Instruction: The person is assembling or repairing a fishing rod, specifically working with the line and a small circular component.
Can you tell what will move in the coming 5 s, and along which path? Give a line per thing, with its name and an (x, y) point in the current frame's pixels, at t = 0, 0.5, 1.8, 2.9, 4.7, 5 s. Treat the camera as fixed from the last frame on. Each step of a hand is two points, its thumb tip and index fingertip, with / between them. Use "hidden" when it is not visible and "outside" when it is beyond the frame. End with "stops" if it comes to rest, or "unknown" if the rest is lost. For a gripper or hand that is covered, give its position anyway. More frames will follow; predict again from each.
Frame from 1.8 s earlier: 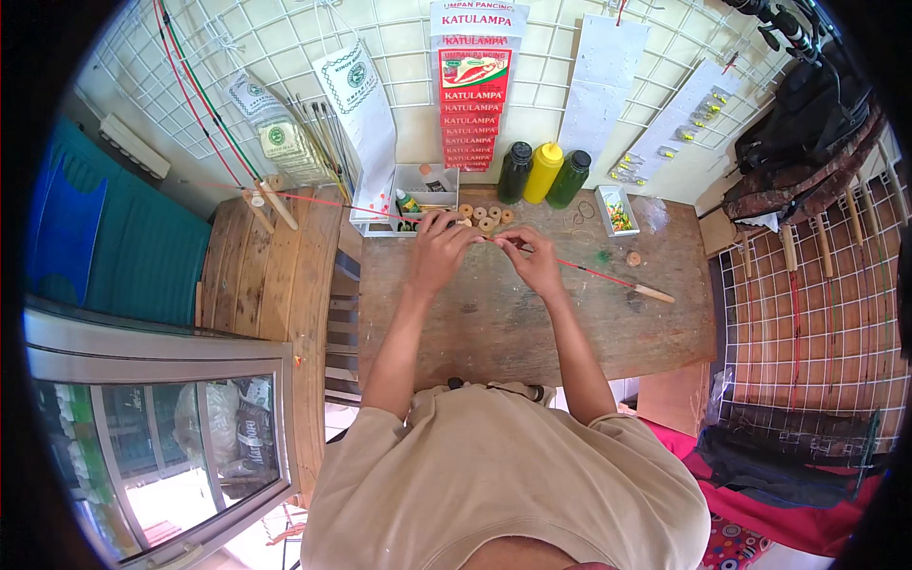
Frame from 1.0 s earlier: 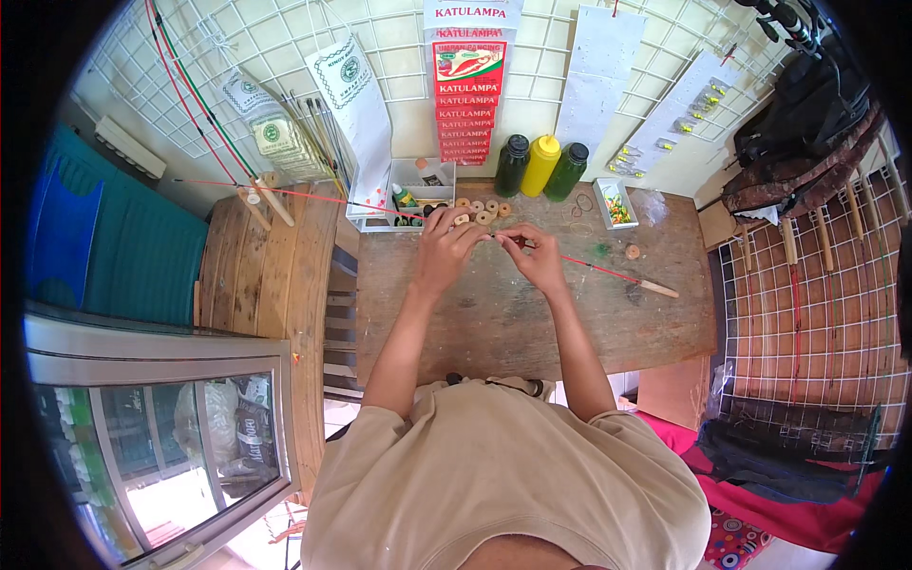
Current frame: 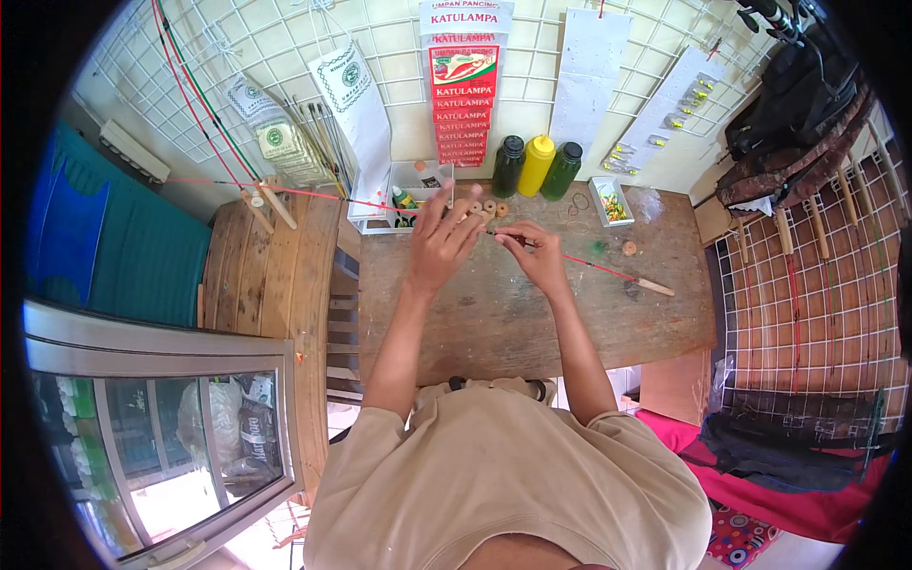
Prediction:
red fishing rod with wooden handle: (484, 231) (485, 219) (504, 254) (512, 314) (439, 482) (434, 502)
left hand: (480, 229)/(479, 223) (461, 213)/(456, 208) (458, 241)/(445, 238) (497, 349)/(486, 351) (483, 534)/(474, 546) (475, 550)/(461, 560)
right hand: (500, 240)/(500, 231) (513, 232)/(514, 225) (535, 262)/(530, 249) (572, 306)/(569, 295) (527, 459)/(517, 458) (518, 478)/(506, 476)

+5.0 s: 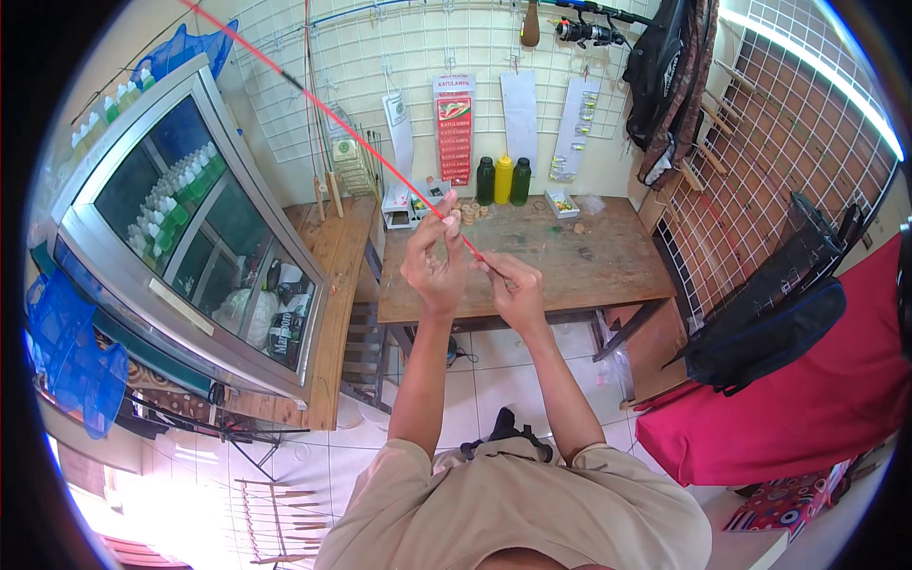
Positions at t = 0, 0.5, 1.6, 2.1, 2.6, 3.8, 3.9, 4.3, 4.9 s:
red fishing rod with wooden handle: (435, 212) (471, 216) (504, 214) (504, 198) (511, 189) (506, 169) (507, 168) (524, 167) (536, 176)
left hand: (456, 223)/(447, 218) (475, 230)/(473, 221) (494, 199)/(492, 196) (508, 177)/(505, 175) (512, 178)/(510, 177) (511, 179)/(508, 173) (510, 176)/(508, 170) (522, 182)/(522, 174) (532, 195)/(531, 187)
right hand: (490, 267)/(480, 252) (481, 274)/(475, 263) (504, 283)/(492, 275) (503, 271)/(492, 266) (526, 215)/(524, 203) (528, 159)/(527, 159) (524, 162)/(523, 161) (533, 170)/(530, 165) (544, 176)/(541, 171)

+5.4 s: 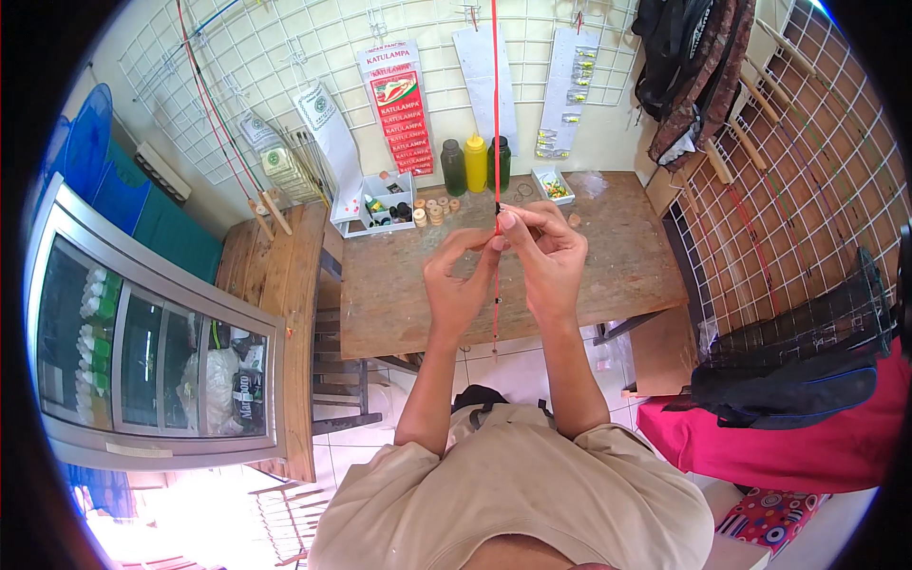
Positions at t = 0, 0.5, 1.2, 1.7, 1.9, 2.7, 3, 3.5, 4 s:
red fishing rod with wooden handle: (497, 211) (505, 206) (520, 222) (506, 226) (500, 226) (495, 221) (486, 204) (484, 203) (484, 186)
left hand: (497, 245)/(493, 234) (498, 249)/(496, 234) (511, 249)/(509, 235) (503, 243)/(502, 235) (502, 242)/(501, 236) (492, 264)/(491, 249) (471, 201)/(463, 174) (480, 181)/(475, 172) (485, 182)/(474, 174)
right hand: (506, 221)/(504, 207) (503, 221)/(509, 201) (535, 212)/(526, 201) (537, 176)/(525, 169) (532, 159)/(523, 154) (495, 179)/(494, 178) (488, 210)/(488, 207) (495, 237)/(494, 233) (490, 233)/(490, 230)

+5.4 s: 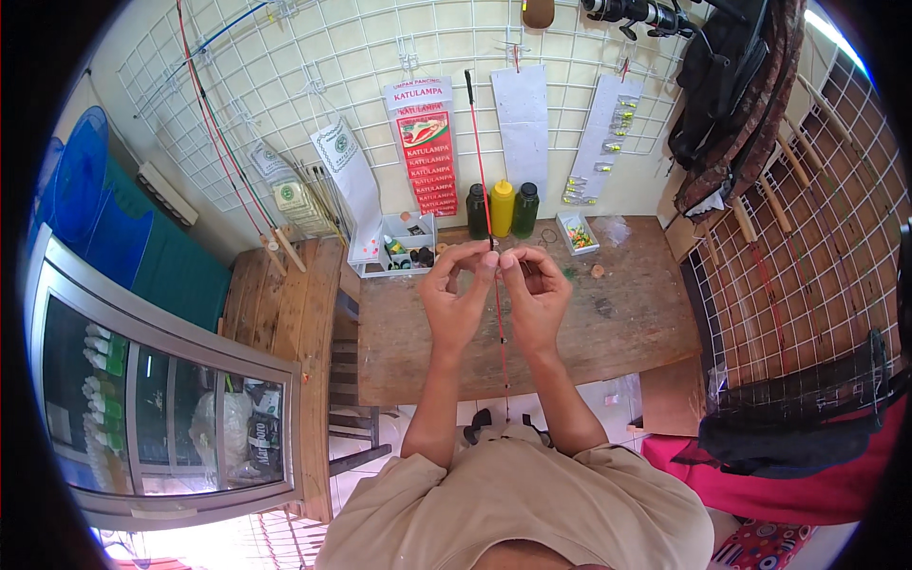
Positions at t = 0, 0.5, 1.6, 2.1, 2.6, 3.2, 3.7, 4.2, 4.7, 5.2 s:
red fishing rod with wooden handle: (494, 264) (494, 278) (506, 286) (508, 283) (504, 282) (495, 292) (490, 300) (482, 309) (493, 326) (499, 356)
left hand: (493, 259)/(486, 245) (492, 269)/(486, 256) (502, 281)/(499, 267) (508, 282)/(503, 269) (486, 229)/(476, 203) (493, 223)/(483, 209) (484, 228)/(477, 215) (482, 232)/(475, 225) (493, 245)/(486, 236) (497, 275)/(490, 267)
right hand: (506, 261)/(507, 255) (504, 268)/(504, 262) (515, 264)/(512, 255) (525, 237)/(514, 230) (507, 240)/(502, 233) (517, 239)/(516, 228) (507, 223)/(505, 208) (506, 226)/(504, 209) (510, 231)/(506, 216) (515, 264)/(511, 245)

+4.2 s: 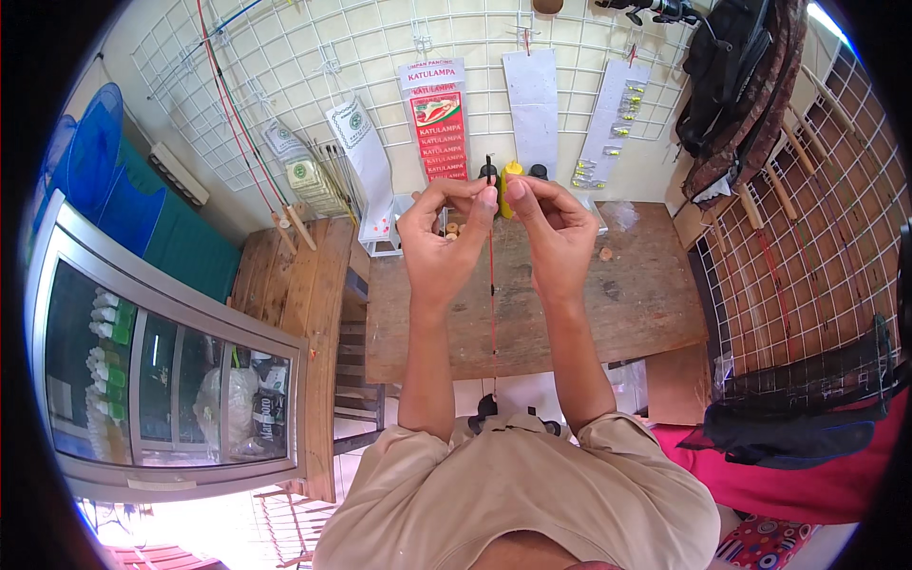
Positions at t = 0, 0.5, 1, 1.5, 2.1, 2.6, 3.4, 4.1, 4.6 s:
red fishing rod with wooden handle: (492, 271) (502, 287) (507, 316) (502, 354) (482, 360) (479, 365) (491, 348) (502, 334) (504, 325)
left hand: (492, 195)/(485, 189) (502, 207)/(496, 199) (506, 235)/(500, 227) (501, 278)/(495, 265) (476, 308)/(468, 299) (478, 313)/(471, 305) (495, 297)/(490, 290) (503, 284)/(498, 282) (506, 274)/(504, 260)
right hand: (515, 190)/(514, 175) (520, 193)/(516, 179) (525, 221)/(521, 205) (517, 269)/(514, 250) (485, 298)/(486, 284) (484, 310)/(487, 295) (499, 284)/(502, 268) (513, 247)/(511, 243) (503, 228)/(503, 228)

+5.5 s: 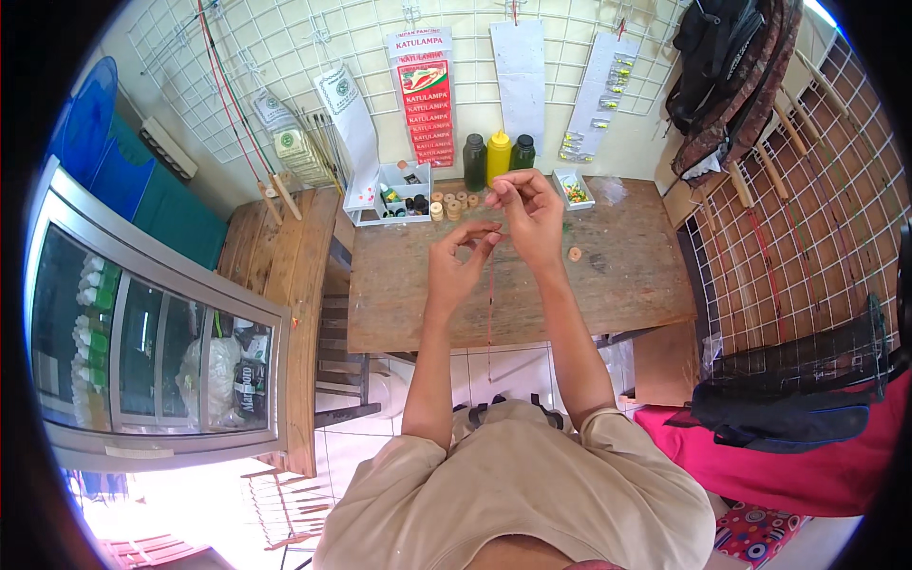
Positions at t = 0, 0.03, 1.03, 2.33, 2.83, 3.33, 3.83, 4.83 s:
red fishing rod with wooden handle: (492, 292) (493, 292) (482, 295) (434, 298) hidden hidden hidden hidden
left hand: (495, 237)/(494, 228) (497, 238)/(496, 229) (469, 229)/(468, 222) (396, 208)/(397, 205) (370, 218)/(369, 215) (375, 217)/(373, 212) (380, 213)/(377, 209) (380, 211)/(377, 208)
right hand: (498, 184)/(497, 183) (499, 184)/(497, 183) (471, 205)/(484, 172) (419, 209)/(422, 204) (410, 214)/(412, 209) (405, 217)/(404, 210) (405, 222)/(405, 215) (406, 214)/(407, 208)

